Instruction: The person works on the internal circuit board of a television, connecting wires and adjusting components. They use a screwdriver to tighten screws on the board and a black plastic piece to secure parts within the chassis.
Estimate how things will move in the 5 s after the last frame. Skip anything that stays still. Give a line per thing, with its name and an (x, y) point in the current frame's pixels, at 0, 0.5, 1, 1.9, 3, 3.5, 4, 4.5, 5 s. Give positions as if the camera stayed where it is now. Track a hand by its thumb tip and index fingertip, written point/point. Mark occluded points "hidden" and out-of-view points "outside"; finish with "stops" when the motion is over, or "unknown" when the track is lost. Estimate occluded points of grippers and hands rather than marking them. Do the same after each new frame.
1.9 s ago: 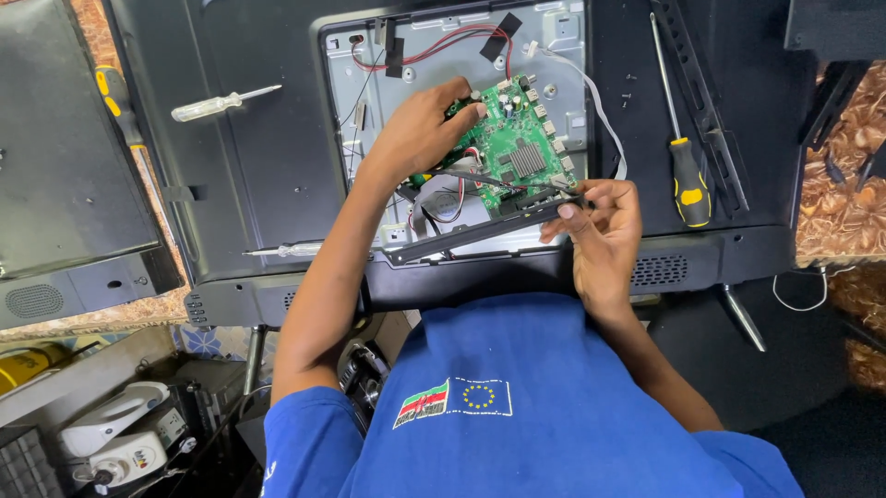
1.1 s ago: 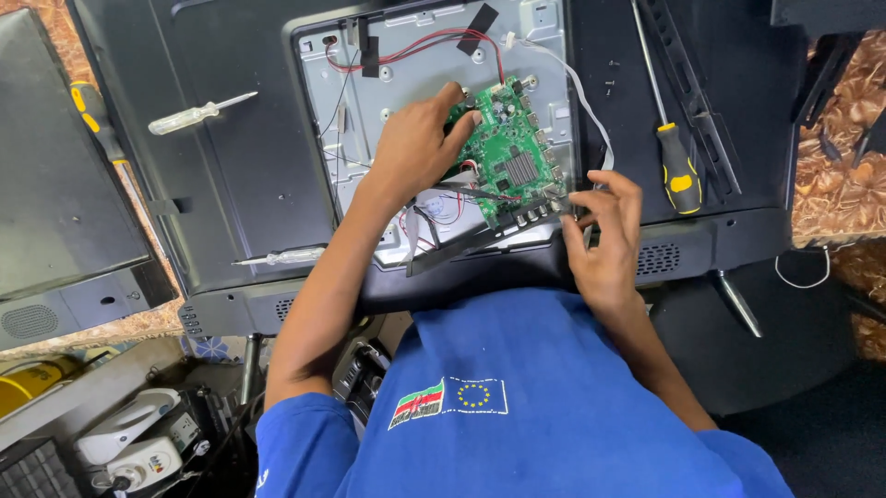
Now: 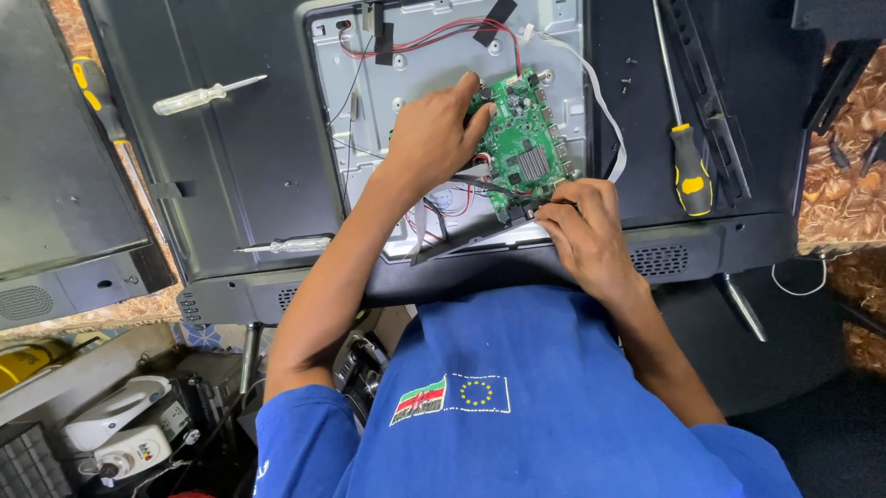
long black plastic port strip: (485, 232) (484, 225) (475, 222) (472, 235) (465, 232) (465, 233) (472, 226) (499, 213) (522, 205)
grey ribbon cable: (605, 111) (605, 111) (605, 111) (605, 111) (605, 111) (605, 111) (605, 111) (624, 137) (629, 138)
left hand: (491, 106)/(465, 110) (489, 99)/(465, 103) (485, 97)/(461, 101) (479, 100)/(452, 109) (476, 97)/(449, 108) (473, 97)/(452, 109) (518, 112)/(497, 106) (524, 246)/(513, 143) (528, 217)/(519, 187)
right hand: (541, 214)/(539, 213) (541, 206)/(543, 203) (540, 202)/(542, 200) (536, 203)/(528, 201) (504, 215)/(512, 197) (503, 218)/(510, 195) (511, 233)/(541, 174) (569, 225)/(595, 181) (598, 197)/(588, 181)

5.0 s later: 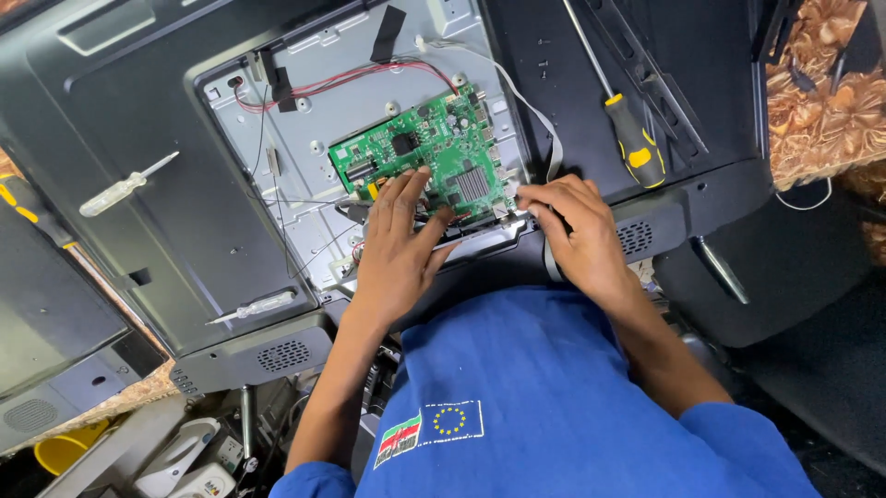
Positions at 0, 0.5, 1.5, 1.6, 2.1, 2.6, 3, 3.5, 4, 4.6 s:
green circuit board: (432, 155) (428, 156) (419, 150) (419, 151) (421, 148) (420, 148) (420, 148) (420, 150) (421, 151) (413, 152)
long black plastic port strip: (457, 231) (458, 229) (452, 223) (452, 223) (450, 223) (452, 220) (452, 218) (447, 222) (443, 224) (409, 243)
grey ribbon cable: (551, 134) (528, 128) stops
left hand: (465, 242)/(449, 213) (463, 240)/(450, 216) (451, 230)/(443, 211) (449, 230)/(442, 210) (451, 227)/(442, 209) (454, 227)/(443, 207) (453, 226)/(441, 207) (451, 227)/(438, 207) (449, 233)/(434, 205) (287, 176)/(294, 163)
right hand: (532, 205)/(517, 192) (501, 186)/(501, 153) (493, 184)/(490, 148) (493, 183)/(491, 149) (496, 179)/(490, 146) (499, 180)/(491, 147) (497, 182)/(491, 151) (499, 178)/(480, 136) (495, 180)/(482, 138) (508, 172)/(492, 152)

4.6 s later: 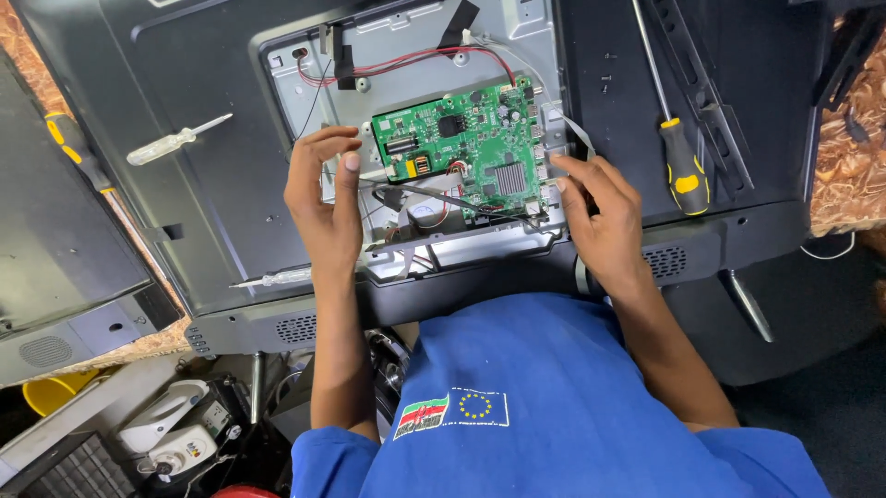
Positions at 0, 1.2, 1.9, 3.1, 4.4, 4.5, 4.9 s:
shorter black plastic port bracket: hidden hidden hidden outside (524, 91) (566, 180) (583, 181)
left hand: (355, 151)/(361, 140) (393, 152)/(389, 149) (391, 151)/(389, 146) (376, 154)/(379, 158) (444, 58)/(489, 67) (518, 151)/(549, 154) (543, 139)/(557, 121)
right hand: (562, 179)/(551, 156) (545, 186)/(542, 165) (567, 179)/(560, 169) (639, 261)/(637, 224) (629, 246)/(660, 184) (599, 239)/(620, 177) (600, 216)/(597, 204)

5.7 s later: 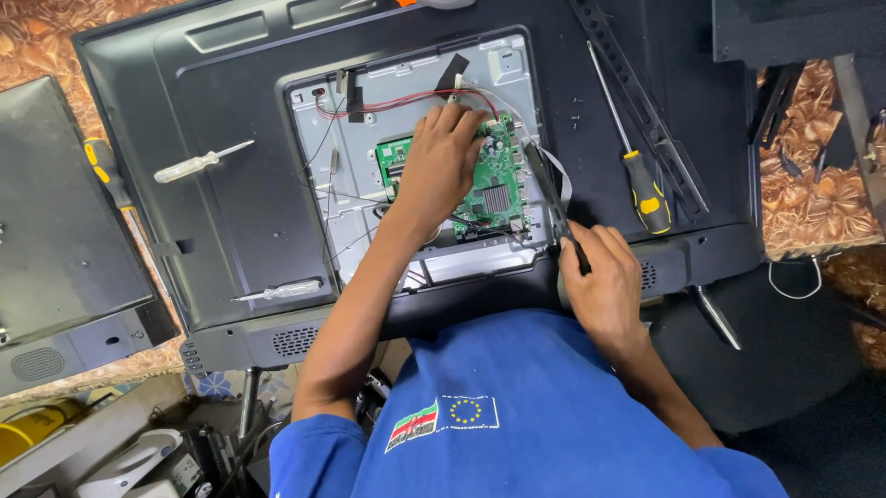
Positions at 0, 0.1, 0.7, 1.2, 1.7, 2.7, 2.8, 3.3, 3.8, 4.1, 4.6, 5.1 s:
green circuit board: (485, 169) (486, 168) (484, 169) (462, 163) (463, 163) (467, 169) (467, 169) (467, 167) (471, 167) (471, 166) (471, 166) (460, 169)
shorter black plastic port bracket: (556, 208) (555, 202) (546, 201) (537, 182) (526, 158) (512, 141) (511, 142) (515, 150) stops
left hand: (483, 143)/(487, 122) (484, 145)/(486, 123) (487, 151)/(484, 119) (393, 128)/(428, 103) (451, 147)/(444, 119) (463, 149)/(456, 122) (463, 148)/(455, 121) (463, 149)/(455, 124) (463, 148)/(456, 124) (464, 148)/(454, 124) (460, 135)/(451, 119) (552, 137)/(559, 129)
right hand: (567, 240)/(566, 225) (565, 230)/(562, 215) (555, 234)/(554, 212) (546, 221)/(550, 194) (532, 193)/(532, 168) (516, 183)/(524, 155) (516, 183)/(520, 155) (550, 191)/(518, 166) (533, 191)/(521, 164) (534, 191)/(525, 162) (636, 194)/(658, 162) (639, 195)/(660, 173)

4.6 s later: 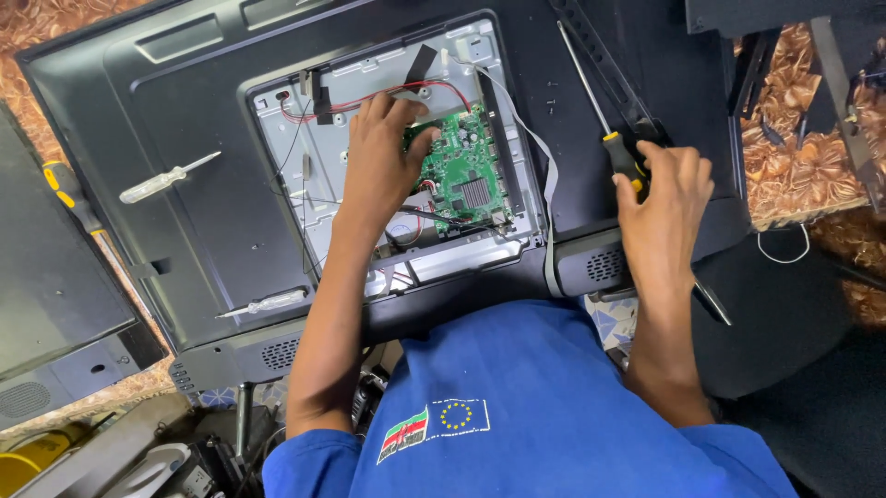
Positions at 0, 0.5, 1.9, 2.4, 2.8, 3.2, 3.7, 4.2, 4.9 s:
long black and yellow screwdriver: (611, 138) (618, 139) (804, 257) (692, 272) (683, 268) (685, 266) (728, 217) (614, 99) (512, 66)
small metal screw: hidden hidden hidden (509, 248) (502, 249) (503, 249) (523, 213) (475, 121) (431, 99)
left hand: (436, 132)/(425, 115) (531, 126)/(537, 118) (571, 182)/(572, 153) (492, 251)/(514, 242) (496, 251)/(503, 240) (496, 253)/(507, 243) (477, 212)/(456, 155) (455, 167)/(440, 124) (456, 164)/(444, 127)
right hand: (620, 179)/(640, 145) (624, 179)/(643, 156) outside (799, 292)/(841, 272) (782, 288)/(822, 269) (786, 285)/(824, 261) (842, 220)/(821, 195) (698, 75)/(704, 38) (534, 32)/outside

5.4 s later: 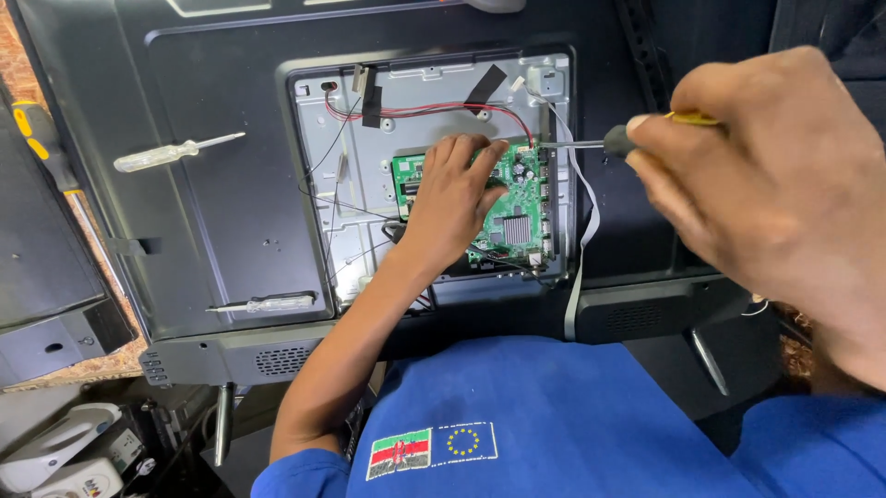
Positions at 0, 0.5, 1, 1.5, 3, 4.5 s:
long black and yellow screwdriver: (616, 141) (622, 138) (617, 143) (636, 146) (666, 136) (650, 167)
small metal screw: (539, 145) (541, 142) (545, 146) hidden (566, 157) (556, 167)
left hand: (506, 188)/(504, 147) (506, 182)/(505, 141) (508, 184)/(506, 139) (508, 182)/(507, 138) (512, 182)/(509, 140) (457, 164)/(463, 140)
right hand: (638, 143)/(644, 122) (625, 139)/(663, 69) (639, 189)/(612, 78) (716, 169)/(582, 131) (648, 164)/(610, 101) (685, 190)/(599, 152)

